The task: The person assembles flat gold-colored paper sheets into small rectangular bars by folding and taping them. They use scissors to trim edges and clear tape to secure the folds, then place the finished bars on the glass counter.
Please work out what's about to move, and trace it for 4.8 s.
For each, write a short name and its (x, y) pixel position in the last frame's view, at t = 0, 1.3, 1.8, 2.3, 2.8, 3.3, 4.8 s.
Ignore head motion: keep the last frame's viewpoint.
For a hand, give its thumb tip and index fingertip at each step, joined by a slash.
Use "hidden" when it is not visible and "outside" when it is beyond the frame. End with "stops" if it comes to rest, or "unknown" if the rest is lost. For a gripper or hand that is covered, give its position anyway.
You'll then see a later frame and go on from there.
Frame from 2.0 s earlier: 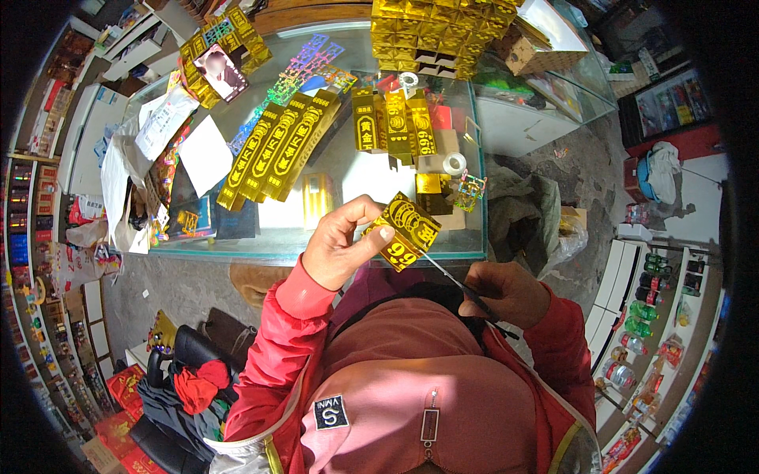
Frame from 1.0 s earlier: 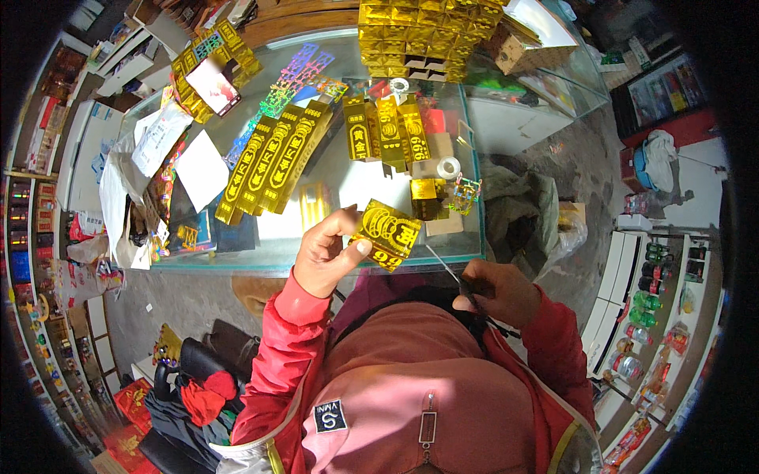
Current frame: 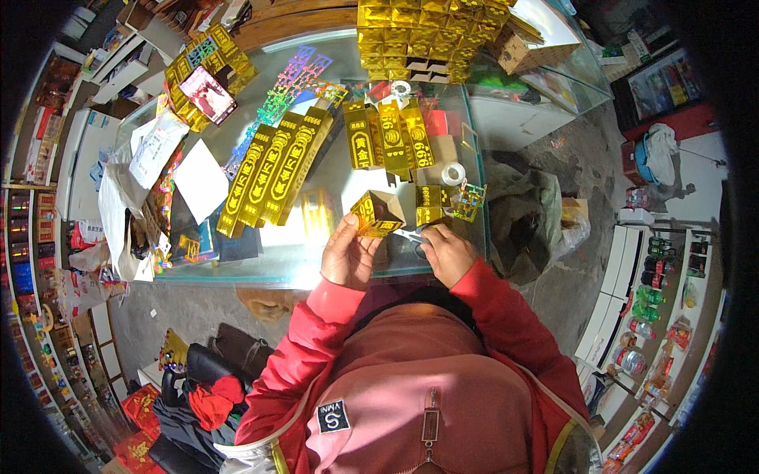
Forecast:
short gold paper box sleeve: (377, 213) (444, 228) (452, 240) (452, 236) (435, 230) (389, 247) (386, 226)
left hand: (348, 219)/(362, 205) (394, 192)/(382, 168) (384, 183)/(386, 152) (404, 220)/(397, 198) (442, 253)/(424, 205) (383, 246)/(378, 222) (376, 228)/(379, 210)
right hand: (423, 244)/(426, 233) (446, 230)/(458, 216) (460, 239)/(467, 227) (447, 248)/(470, 226) (441, 266)/(463, 226) (452, 234)/(457, 216) (395, 235)/(394, 210)

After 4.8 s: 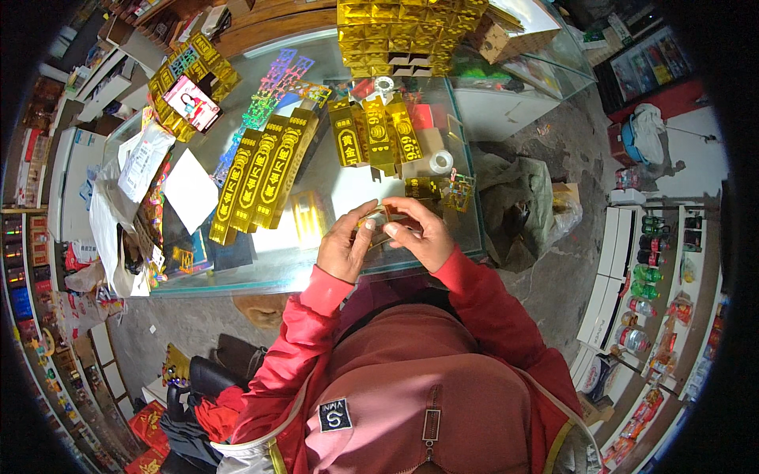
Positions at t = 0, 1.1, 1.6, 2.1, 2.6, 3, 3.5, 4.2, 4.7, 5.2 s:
short gold paper box sleeve: (378, 222) (398, 222) (399, 228) (404, 234) (408, 239) (409, 245) (412, 253) (417, 249) (418, 253) (408, 232)
left hand: (369, 224)/(371, 207) (395, 228)/(387, 193) (399, 231)/(390, 199) (413, 243)/(410, 215) (411, 243)/(407, 221) (413, 245)/(409, 225) (413, 251)/(411, 235) (413, 245)/(408, 233) (418, 252)/(411, 237) (413, 252)/(401, 231)
right hand: (389, 230)/(385, 206) (415, 225)/(415, 224) (417, 233)/(417, 225) (424, 243)/(427, 233) (420, 244)/(426, 227) (420, 248)/(424, 228) (427, 252)/(429, 234) (426, 252)/(429, 234) (434, 257)/(436, 239) (442, 254)/(432, 248)

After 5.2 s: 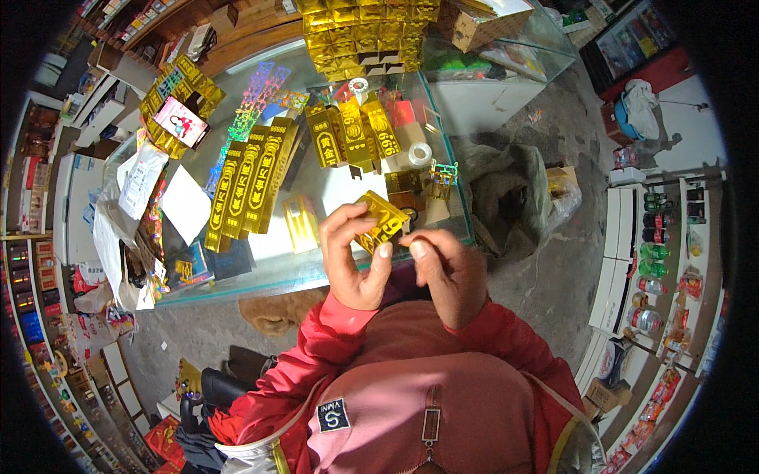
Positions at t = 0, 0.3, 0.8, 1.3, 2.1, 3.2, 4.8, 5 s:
short gold paper box sleeve: (381, 222) (387, 221) (398, 216) (408, 214) (408, 224) (410, 204) (337, 205) (337, 205)
flat gold carton with 66666 print: (356, 136) (356, 136) (356, 136) (356, 136) (356, 136) (356, 136) (368, 129) (398, 122)
left hand: (389, 241)/(373, 221) (399, 243)/(389, 223) (409, 237)/(397, 214) (405, 233)/(399, 209) (409, 238)/(401, 212) (402, 213)/(402, 182) (331, 141)/(314, 137) (325, 144)/(314, 140)
right hand: (416, 241)/(408, 236) (417, 232)/(402, 236) (426, 218)/(418, 221) (427, 225)/(427, 189) (413, 227)/(413, 205) (423, 205)/(416, 177) (362, 150)/(377, 133) (402, 131)/(405, 127)

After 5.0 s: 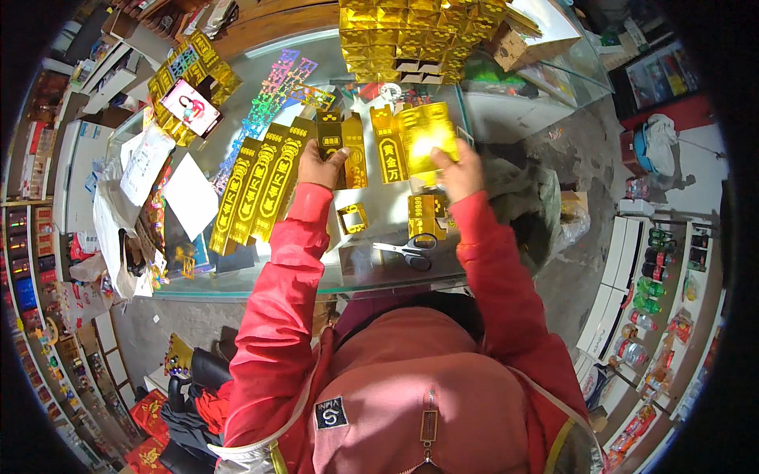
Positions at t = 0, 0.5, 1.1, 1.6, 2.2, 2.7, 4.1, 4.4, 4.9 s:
flat gold carton with 66666 print: (428, 140) (453, 141) (440, 119) (435, 117) (409, 200) (435, 218) (430, 217) (434, 221) (426, 218)
left hand: (346, 149)/(334, 142) (343, 151)/(346, 143) (338, 153)/(341, 144) (340, 151)/(343, 144) (337, 137)/(342, 128) (348, 145)/(328, 134) (351, 146)/(322, 129) stops
right hand: (431, 149)/(434, 144) (462, 144)/(461, 144) (450, 123)/(464, 117) (439, 125)/(457, 116) (422, 198)/(416, 186) (447, 223)/(446, 215) (440, 224)/(442, 218) (444, 229)/(446, 224) (435, 223)/(439, 215)

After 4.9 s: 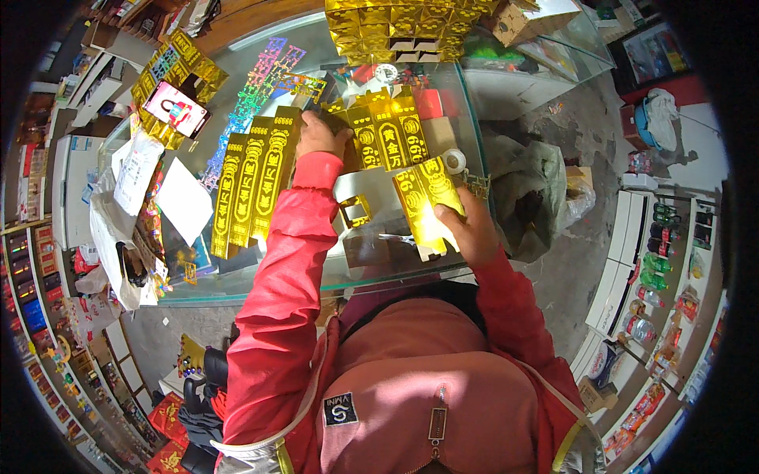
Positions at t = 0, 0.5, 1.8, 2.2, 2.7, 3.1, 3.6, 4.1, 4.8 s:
flat gold carton with 66666 print: (431, 205) (443, 202) (422, 126) (421, 126) (420, 126) (431, 120) (416, 152) (402, 136) (446, 111)
left hand: (350, 131)/(314, 118) (362, 143)/(372, 122) (383, 174)/(388, 137) (383, 173)/(388, 134) (380, 165)/(387, 132) (377, 163)/(385, 131) (384, 134)/(381, 114) (366, 129)/(368, 137) (370, 156)/(375, 121)
right hand: (440, 209)/(444, 200) (456, 211)/(460, 197) (434, 125)/(426, 127) (433, 123)/(429, 130) (433, 121)/(426, 127) (445, 116)/(445, 125) (436, 153)/(441, 159) (451, 134)/(443, 133) (452, 84)/(445, 80)

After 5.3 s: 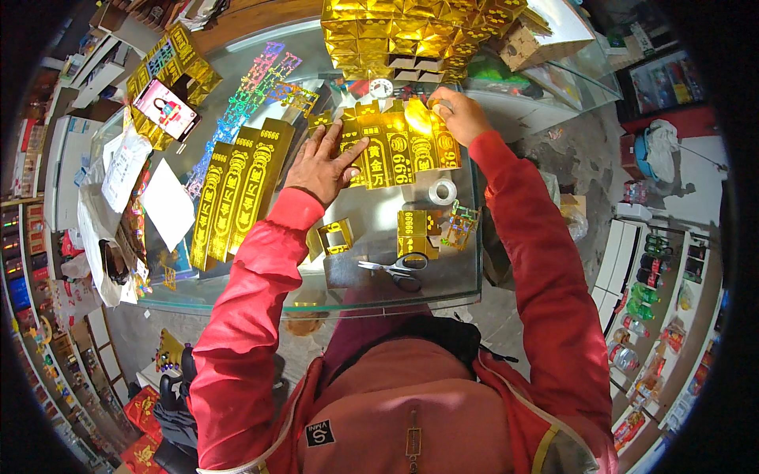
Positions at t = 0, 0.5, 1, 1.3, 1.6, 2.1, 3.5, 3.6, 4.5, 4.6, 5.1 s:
flat gold carton with 66666 print: (432, 134) (435, 125) (337, 234) (293, 240) (288, 239) (358, 231) (409, 226) (413, 228) (441, 209) (441, 211) (434, 216)
short flat gold piece with 99999 print: (416, 233) (416, 233) (416, 233) (416, 233) (410, 237) (399, 294) (421, 300) (422, 302) (447, 293) (447, 295) (445, 299)
left hand: (354, 172)/(367, 141) (351, 161)/(357, 127) (335, 253)/(338, 239) (287, 264)/(286, 243) (285, 261)/(284, 241) (343, 256)/(356, 233) (403, 278)/(412, 250) (405, 278)/(414, 252) (415, 321)/(431, 260) (419, 316)/(431, 259) (392, 268)/(418, 262)
right hand: (439, 108)/(433, 100) (449, 95)/(443, 88) (444, 193)/(441, 170) (416, 230)/(410, 197) (422, 220)/(419, 205) (420, 265)/(417, 255) (442, 271)/(451, 275) (445, 272)/(454, 278) (468, 257)/(460, 261) (468, 256)/(461, 261) (464, 263)/(468, 274)

